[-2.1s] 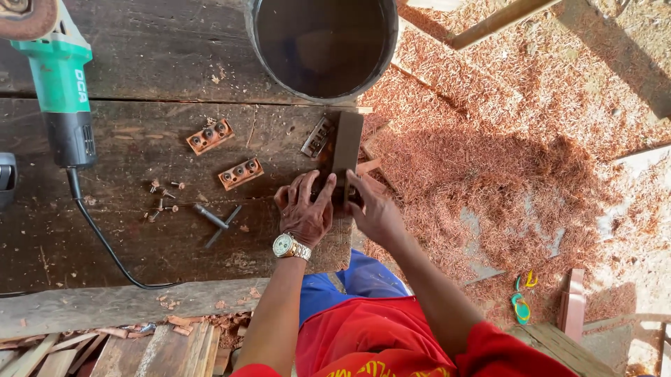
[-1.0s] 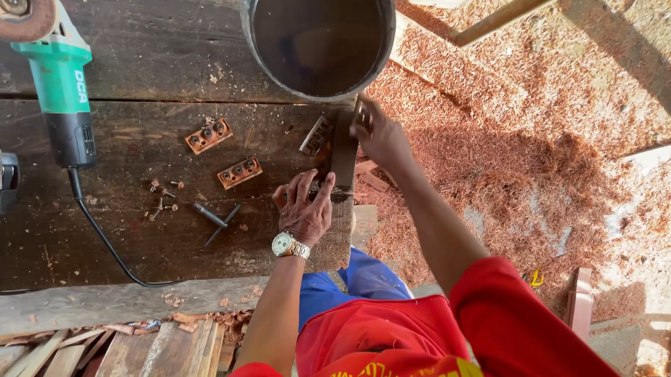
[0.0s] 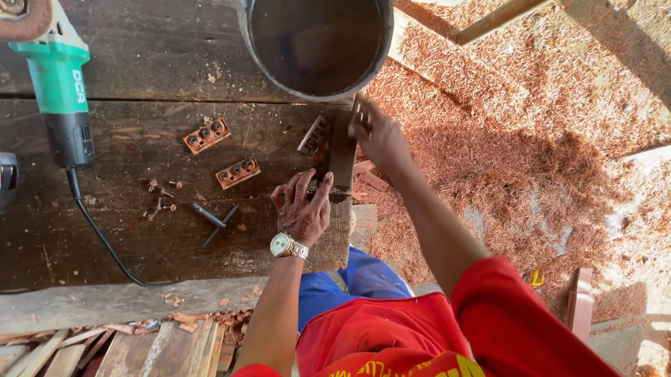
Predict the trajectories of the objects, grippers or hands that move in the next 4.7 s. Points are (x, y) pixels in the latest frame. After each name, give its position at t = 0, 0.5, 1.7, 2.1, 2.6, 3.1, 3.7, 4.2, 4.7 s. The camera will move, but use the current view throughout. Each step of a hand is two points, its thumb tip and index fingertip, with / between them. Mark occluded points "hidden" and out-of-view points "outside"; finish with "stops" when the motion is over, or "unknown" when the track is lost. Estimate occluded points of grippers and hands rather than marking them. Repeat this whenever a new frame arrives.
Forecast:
slotted metal planer blade: (359, 115) (358, 129) (354, 165) (349, 184) (350, 168) (355, 154) (358, 113) (356, 127) (355, 144)
right hand: (350, 126)/(359, 95) (353, 136)/(361, 110) (346, 171)/(357, 140) (342, 192)/(351, 162) (347, 179)/(352, 150) (347, 166)/(356, 134) (352, 130)/(360, 102) (351, 136)/(360, 111) (350, 145)/(360, 116)

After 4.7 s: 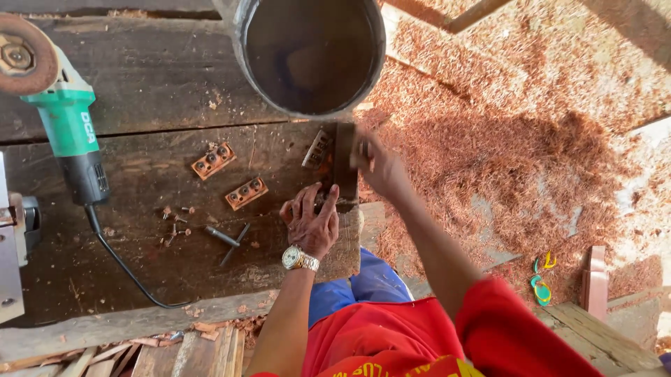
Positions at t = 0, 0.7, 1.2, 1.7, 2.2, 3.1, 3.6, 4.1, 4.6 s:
slotted metal planer blade: (361, 151) (356, 179) (359, 163) (362, 152) (394, 191) (364, 244) (376, 250) (376, 256) (374, 257)
left hand: (332, 210)/(336, 187) (332, 212)/(338, 185) (332, 212)/(338, 188) (333, 215)/(338, 190) (327, 209)/(318, 182) (355, 250)/(354, 235) (370, 255)/(367, 251) (368, 248)/(366, 250) (364, 253)/(372, 242)
right hand: (355, 153)/(363, 123) (354, 190)/(356, 162) (354, 174)/(360, 149) (357, 158)/(362, 130) (398, 203)/(386, 189) (376, 249)/(371, 239) (362, 275)/(386, 234) (362, 283)/(387, 239) (360, 283)/(388, 237)

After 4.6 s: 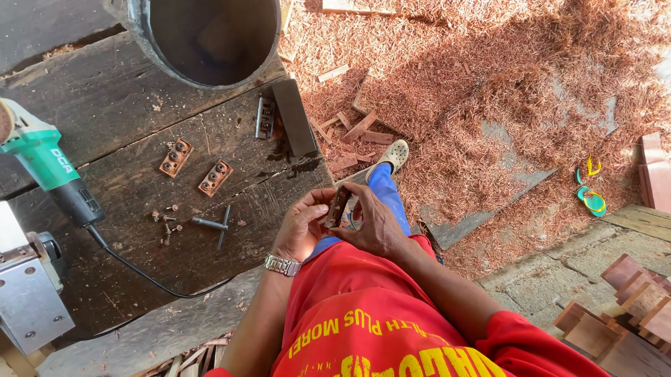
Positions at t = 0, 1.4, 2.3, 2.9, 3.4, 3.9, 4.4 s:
slotted metal planer blade: (338, 207) (335, 212) (359, 219) (354, 225) (355, 223) (346, 218) (327, 212)
left hand: (324, 206)/(333, 194) (324, 204)/(326, 199) (355, 215)/(352, 217) (359, 204)/(354, 207) (355, 210)/(352, 209) (333, 223)/(343, 213) (290, 198)/(292, 186)
right hand: (332, 236)/(344, 184) (330, 240)/(340, 186) (376, 191)/(349, 232) (367, 197)/(347, 241) (364, 196)/(349, 235) (361, 192)/(329, 221) (332, 210)/(312, 195)

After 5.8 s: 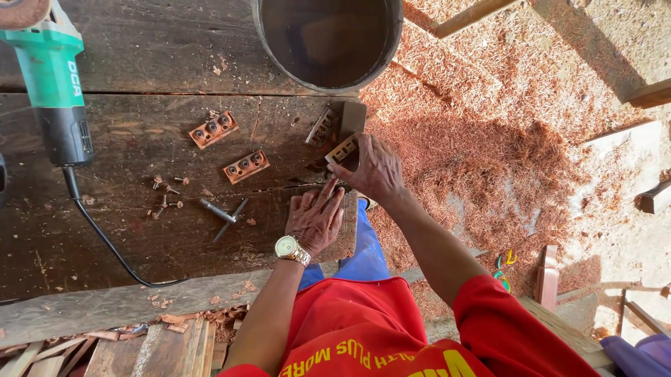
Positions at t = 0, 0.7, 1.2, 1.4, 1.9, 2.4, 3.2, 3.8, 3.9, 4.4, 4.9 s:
slotted metal planer blade: (343, 150) (357, 117) (337, 141) (368, 110) (341, 139) (370, 123) (353, 120) (359, 116) (336, 131) (355, 126) (336, 133)
right hand: (332, 169)/(360, 133) (341, 138)/(371, 114) (328, 157)/(356, 128) (348, 125)/(378, 110) (333, 155)/(364, 127) (350, 134)/(379, 120) (331, 132)/(365, 123) (335, 130)/(368, 127) (321, 143)/(355, 129) (337, 136)/(367, 130) (323, 146)/(356, 123)

